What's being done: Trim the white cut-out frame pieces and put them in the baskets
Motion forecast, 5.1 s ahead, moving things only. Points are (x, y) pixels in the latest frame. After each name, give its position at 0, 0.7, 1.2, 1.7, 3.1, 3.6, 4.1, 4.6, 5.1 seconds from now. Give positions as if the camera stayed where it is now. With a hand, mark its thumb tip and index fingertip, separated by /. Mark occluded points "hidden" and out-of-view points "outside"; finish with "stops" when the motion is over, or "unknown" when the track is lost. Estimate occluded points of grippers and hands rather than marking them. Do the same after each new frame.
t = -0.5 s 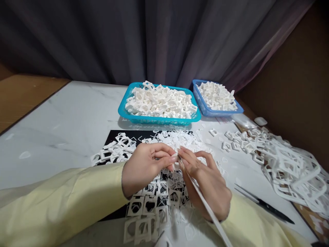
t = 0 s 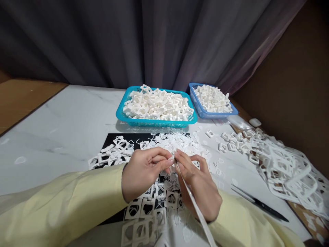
white-handled craft knife: (196, 207) (226, 189) (206, 199) (216, 196) (199, 207) (212, 203) (217, 201) (223, 199) (220, 199)
small white cut-out frame piece: (173, 162) (175, 160) (170, 155) (173, 159) (174, 162) (175, 163) stops
left hand: (173, 162)/(173, 162) (175, 155)/(173, 155) (176, 153)/(174, 150) (175, 158)/(174, 158) (176, 164)/(176, 165) (174, 161)/(176, 162) (177, 164)/(176, 164) stops
right hand: (181, 169)/(173, 163) (188, 162)/(182, 165) (180, 168)/(172, 162) (186, 162)/(177, 154) (183, 163)/(175, 164) (183, 172)/(178, 172) unknown

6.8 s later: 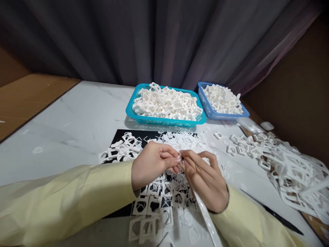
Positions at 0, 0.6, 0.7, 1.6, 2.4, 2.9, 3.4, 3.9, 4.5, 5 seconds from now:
white-handled craft knife: (202, 206) (213, 204) (216, 205) (264, 211) (266, 186) (226, 162) (234, 177) (234, 199) (221, 211) (226, 207)
small white cut-out frame piece: (180, 163) (184, 164) (183, 165) (179, 150) (152, 144) (168, 149) (179, 164) (176, 160) (176, 163) (177, 165)
left hand: (183, 162)/(182, 162) (183, 163)/(186, 165) (182, 162)/(186, 165) (182, 146)/(182, 145) (153, 136)/(146, 143) (167, 147)/(163, 145) (190, 156)/(182, 159) (186, 151)/(177, 160) (185, 150)/(175, 163) (185, 154)/(178, 167)
right hand: (189, 166)/(182, 169) (192, 166)/(183, 172) (192, 166)/(183, 171) (213, 168)/(214, 163) (218, 153)/(218, 145) (193, 159)/(191, 156) (192, 167)/(188, 166) (191, 170)/(193, 177) (190, 170)/(183, 170) (196, 165)/(188, 161)

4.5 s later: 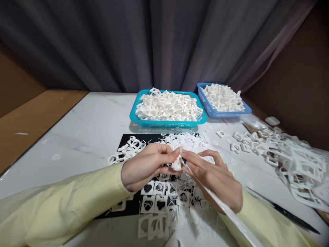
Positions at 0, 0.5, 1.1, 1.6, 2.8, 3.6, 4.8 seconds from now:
white-handled craft knife: (222, 205) (227, 202) (222, 204) (208, 214) (211, 216) (232, 200) (237, 191)
small white cut-out frame piece: (178, 162) (179, 164) (177, 164) (177, 164) (177, 164) (178, 165) (178, 171)
left hand: (185, 149)/(177, 162) (185, 153)/(180, 166) (185, 156)/(176, 164) (184, 152)/(177, 164) (184, 152)/(178, 163) (186, 156)/(175, 164) (185, 155)/(183, 169)
right hand: (192, 168)/(184, 169) (197, 163)/(189, 160) (191, 172)/(181, 168) (194, 172)/(181, 166) (191, 172)/(182, 169) (194, 170)/(185, 167) (196, 178)/(194, 176)

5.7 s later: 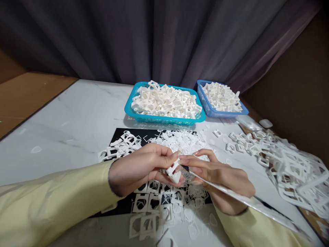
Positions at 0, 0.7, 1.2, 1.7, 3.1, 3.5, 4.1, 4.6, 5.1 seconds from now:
white-handled craft knife: (241, 199) (230, 209) (246, 186) (239, 191) hidden (232, 132) (229, 131) (276, 194) (264, 193)
small white cut-out frame piece: (175, 171) (174, 171) (175, 168) (175, 166) (174, 145) (178, 146) (172, 133) (175, 150) (176, 150)
left hand: (184, 153)/(182, 169) (184, 163)/(183, 169) (186, 157)/(175, 167) (184, 156)/(172, 163) (176, 148)/(176, 144) (176, 148)/(179, 146) (172, 133)/(165, 130) (176, 149)/(172, 146) (177, 148)/(172, 146)
right hand: (195, 177)/(189, 173) (193, 175)/(183, 171) (198, 173)/(199, 169) (194, 177)/(194, 173) (201, 154)/(193, 152) (192, 138)/(195, 146) (196, 130)/(193, 135) (186, 160)/(187, 166) (192, 159)/(197, 173)

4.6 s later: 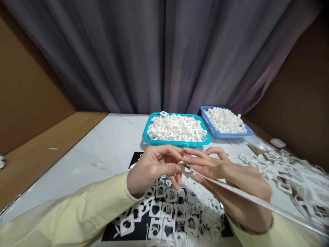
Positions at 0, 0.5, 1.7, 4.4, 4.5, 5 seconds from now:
white-handled craft knife: (252, 198) (250, 202) (252, 194) hidden (257, 164) (248, 176)
small white cut-out frame piece: (185, 169) (186, 169) (185, 171) (165, 152) (181, 155) (183, 168)
left hand: (186, 168)/(183, 166) (187, 168)/(183, 166) (186, 170)/(183, 168) (165, 153)/(165, 151) (178, 153)/(175, 154) (188, 160)/(180, 164)
right hand: (193, 177)/(193, 179) (198, 177)/(201, 186) (196, 177)/(204, 184) unknown

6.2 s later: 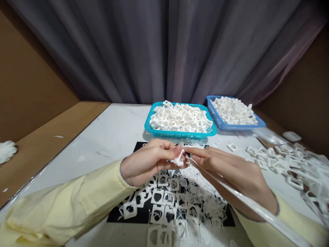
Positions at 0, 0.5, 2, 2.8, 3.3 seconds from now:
white-handled craft knife: (246, 200) (221, 217) (259, 170) (266, 184) (238, 149)
small white cut-out frame piece: (179, 158) (179, 158) (190, 153) (190, 152) (187, 153)
left hand: (187, 152)/(184, 160) (187, 156)/(189, 157) (193, 150)/(189, 150) (190, 152)/(183, 146) (186, 151)/(184, 151)
right hand: (202, 169)/(193, 170) (196, 177)/(191, 176) (203, 157)/(204, 164) (209, 161)/(210, 170) (199, 154)/(205, 159)

